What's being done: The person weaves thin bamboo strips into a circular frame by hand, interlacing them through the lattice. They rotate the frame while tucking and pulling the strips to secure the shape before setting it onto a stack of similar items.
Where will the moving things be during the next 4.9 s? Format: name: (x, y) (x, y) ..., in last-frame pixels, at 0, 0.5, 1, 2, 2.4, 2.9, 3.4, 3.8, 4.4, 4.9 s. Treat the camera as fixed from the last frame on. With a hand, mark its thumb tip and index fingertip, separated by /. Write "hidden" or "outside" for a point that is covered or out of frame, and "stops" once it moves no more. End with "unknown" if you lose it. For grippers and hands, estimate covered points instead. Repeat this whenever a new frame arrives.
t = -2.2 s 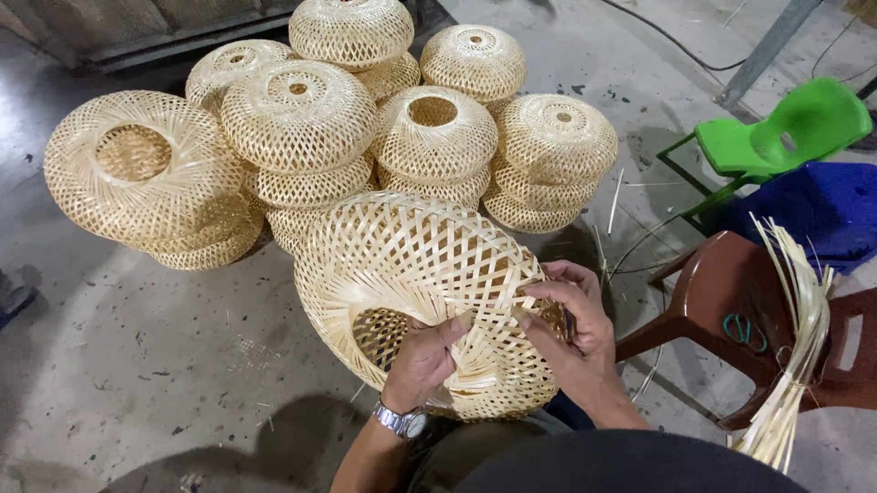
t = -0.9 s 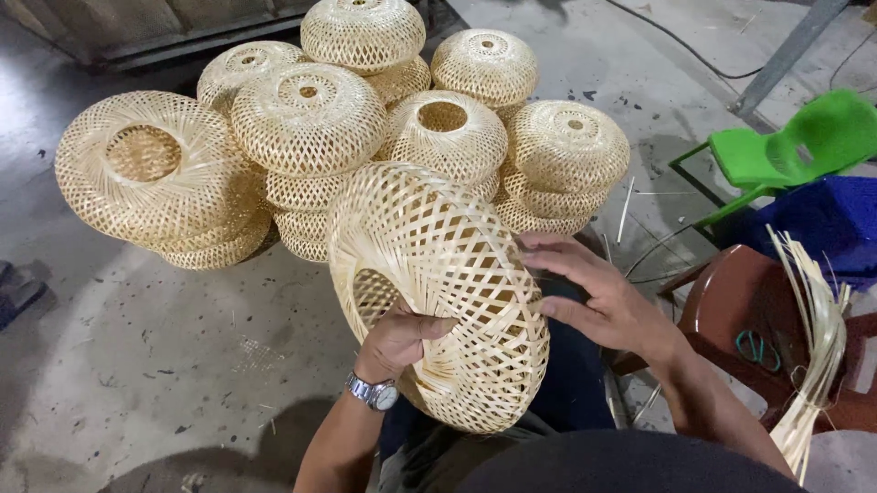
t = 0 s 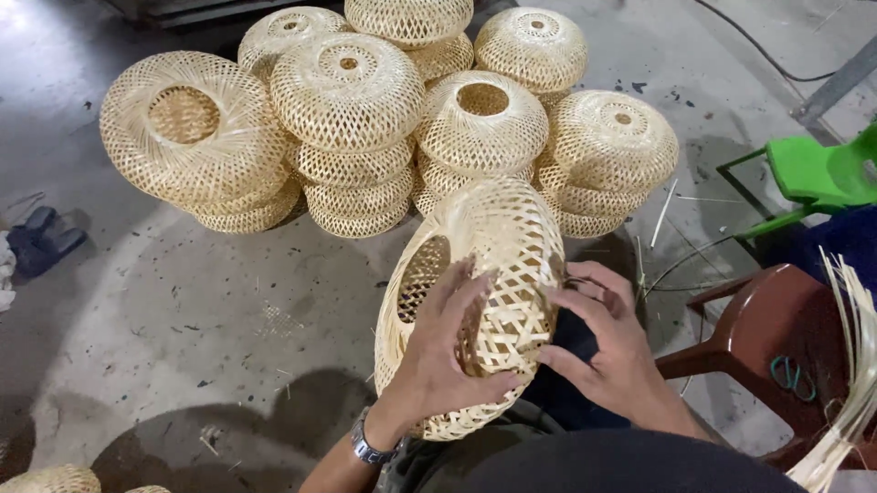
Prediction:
round woven bamboo lampshade: (469, 304) (464, 265) (462, 247) (461, 237) (456, 232) (481, 315) (447, 231) (451, 222) (478, 288) (483, 315)
left hand: (516, 388)/(487, 276) (528, 390)/(499, 281) (528, 388)/(497, 285) (526, 378)/(494, 284) (519, 375)/(491, 282) (470, 398)/(485, 294) (507, 369)/(470, 266) (516, 373)/(450, 270) (482, 388)/(467, 267) (449, 385)/(462, 270)
right hand: (540, 349)/(552, 294) (534, 370)/(539, 331) (539, 371)/(549, 339) (539, 358)/(540, 332) (556, 340)/(570, 314) (560, 345)/(578, 321) (561, 331)/(575, 305) (560, 327)/(573, 303) (561, 335)/(578, 301) (550, 352)/(569, 325)

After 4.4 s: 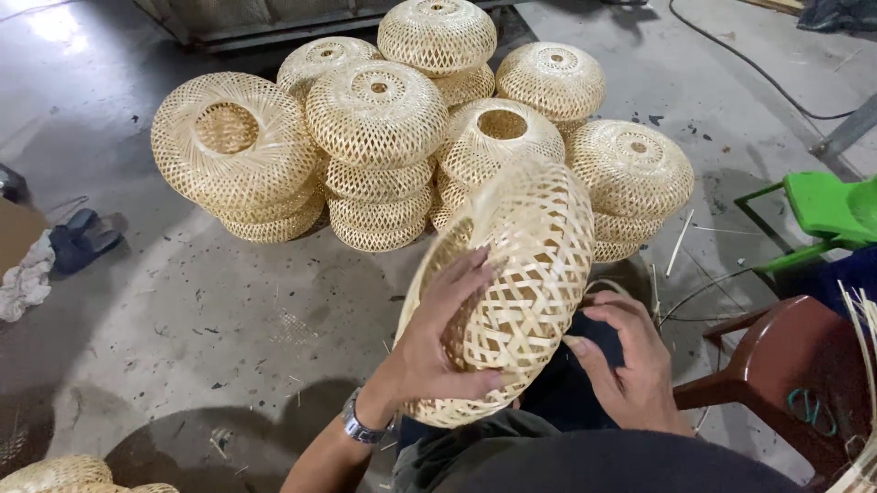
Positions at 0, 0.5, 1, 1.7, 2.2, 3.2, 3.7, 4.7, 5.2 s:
round woven bamboo lampshade: (496, 290) (500, 317) (525, 321) (507, 310) (504, 316) (524, 330) (492, 224) (465, 191) (452, 204)
left hand: (498, 386)/(487, 268) (466, 380)/(482, 272) (481, 343)/(494, 280) (504, 331)/(482, 261) (496, 344)/(474, 269) (503, 304)/(513, 288) (540, 300)/(511, 237) (527, 330)/(462, 256) (521, 337)/(453, 276)
right hand: (576, 340)/(593, 307) (564, 356)/(584, 331) (573, 349)/(585, 339) (554, 342)/(549, 352) (547, 353)/(560, 376) (580, 373)/(591, 301) (594, 339)/(602, 322) (551, 363)/(571, 339) (536, 370)/(562, 347)

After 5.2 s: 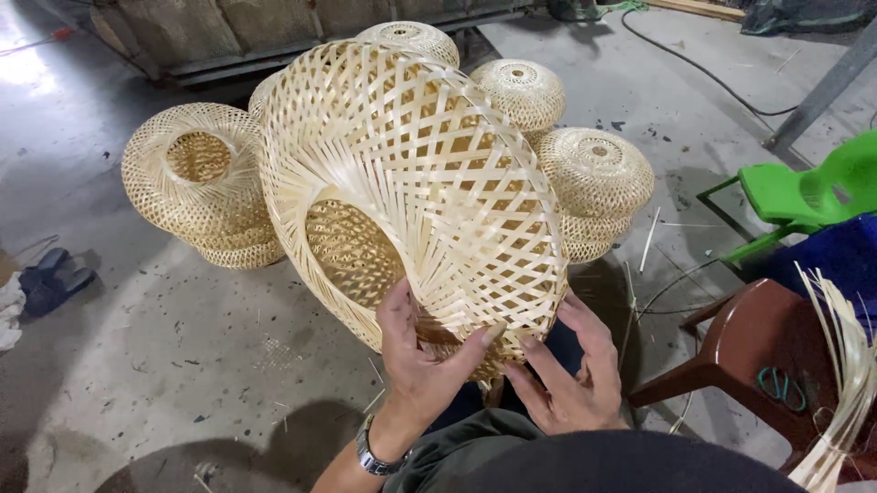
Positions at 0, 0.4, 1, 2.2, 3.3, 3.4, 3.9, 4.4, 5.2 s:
round woven bamboo lampshade: (412, 205) (409, 211) (401, 235) (430, 248) (454, 328) (452, 328) (444, 332) (437, 334) (433, 334)
left hand: (489, 329)/(419, 275) (494, 343)/(419, 288) (490, 357)/(410, 297) (510, 353)/(450, 285) (475, 338)/(491, 297) (473, 339)/(488, 300) (459, 342)/(484, 304) (460, 348)/(483, 309) (458, 341)/(477, 308)
right hand: (506, 361)/(525, 333) (510, 371)/(530, 345) (508, 389)/(524, 356) (513, 375)/(595, 278) (532, 373)/(587, 278) (531, 374)/(583, 281) (529, 378)/(533, 349) (525, 383)/(522, 353) (508, 388)/(513, 348)

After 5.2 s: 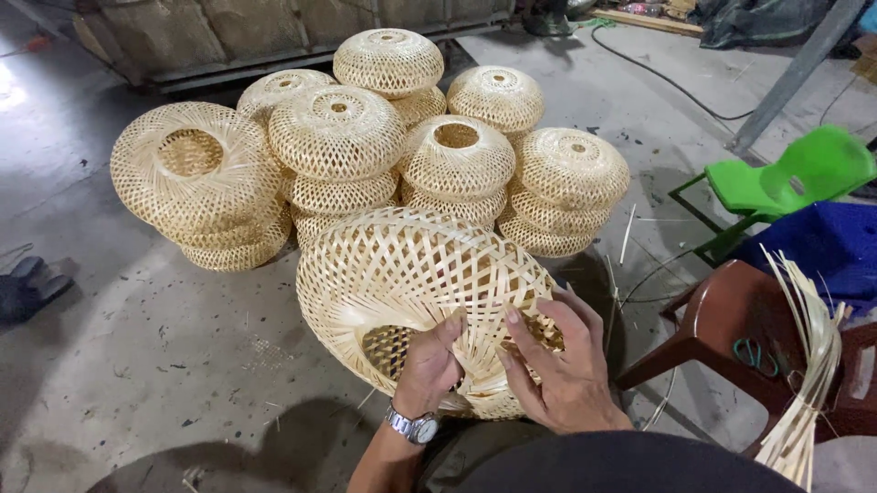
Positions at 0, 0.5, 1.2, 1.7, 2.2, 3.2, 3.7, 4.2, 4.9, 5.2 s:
left hand: (454, 319)/(470, 289) (452, 317)/(476, 292) (451, 313)/(474, 285) (451, 315)/(468, 286) (453, 313)/(476, 300) (448, 320)/(471, 304) (453, 320)/(473, 296) (450, 324)/(462, 315) (456, 314)/(479, 301) (454, 313)/(478, 298)
right hand: (505, 356)/(509, 314) (505, 364)/(508, 319) (506, 365)/(510, 318) (514, 364)/(508, 316) (509, 360)/(510, 313) (495, 350)/(499, 330) (493, 357)/(499, 349) (501, 354)/(504, 344) (499, 349)/(513, 335) (498, 352)/(510, 333)

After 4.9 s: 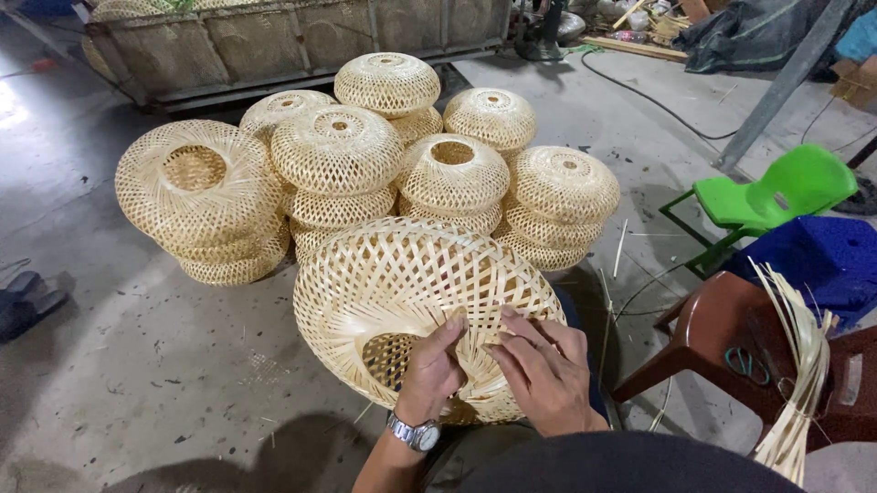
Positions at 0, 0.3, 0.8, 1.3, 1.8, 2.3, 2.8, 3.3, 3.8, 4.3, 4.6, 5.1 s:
left hand: (453, 318)/(475, 306) (451, 317)/(474, 303) (448, 322)/(467, 308) (454, 320)/(483, 300) (460, 327)/(479, 296) (459, 330)/(477, 321) (461, 328)/(480, 302) (462, 324)/(484, 305) (475, 343)/(487, 337) (476, 343)/(484, 334) (472, 345)/(488, 328) (483, 342)/(482, 301)
right hand: (494, 350)/(507, 335) (493, 353)/(505, 333) (492, 355)/(500, 336) (522, 345)/(522, 329) (516, 311)/(534, 257) (519, 311)/(533, 257) (517, 312)/(532, 255) (515, 319)/(521, 251) (520, 316)/(525, 254) stops

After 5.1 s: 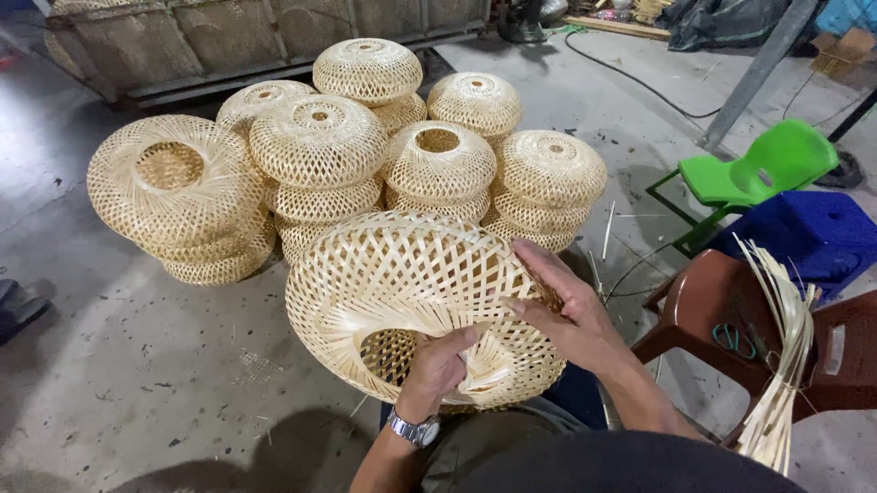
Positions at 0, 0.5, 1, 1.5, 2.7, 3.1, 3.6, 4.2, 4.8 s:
round woven bamboo lampshade: (425, 311) (426, 310) (426, 309) (447, 281) (449, 252) (440, 245) (446, 251) (461, 278) (430, 264)
left hand: (474, 333)/(471, 292) (475, 335)/(473, 300) (475, 336)/(478, 310) (451, 286)/(472, 277) (490, 278)/(475, 261) (489, 275)/(459, 265) (484, 277)/(471, 246) (473, 285)/(471, 267) (467, 341)/(472, 284)
right hand: (515, 308)/(517, 245) (513, 278)/(515, 238) (517, 277)/(513, 240) (532, 315)/(549, 224) (575, 320)/(552, 287) (566, 316)/(550, 288) (562, 319)/(543, 294) (536, 332)/(535, 304) (545, 357)/(545, 336)

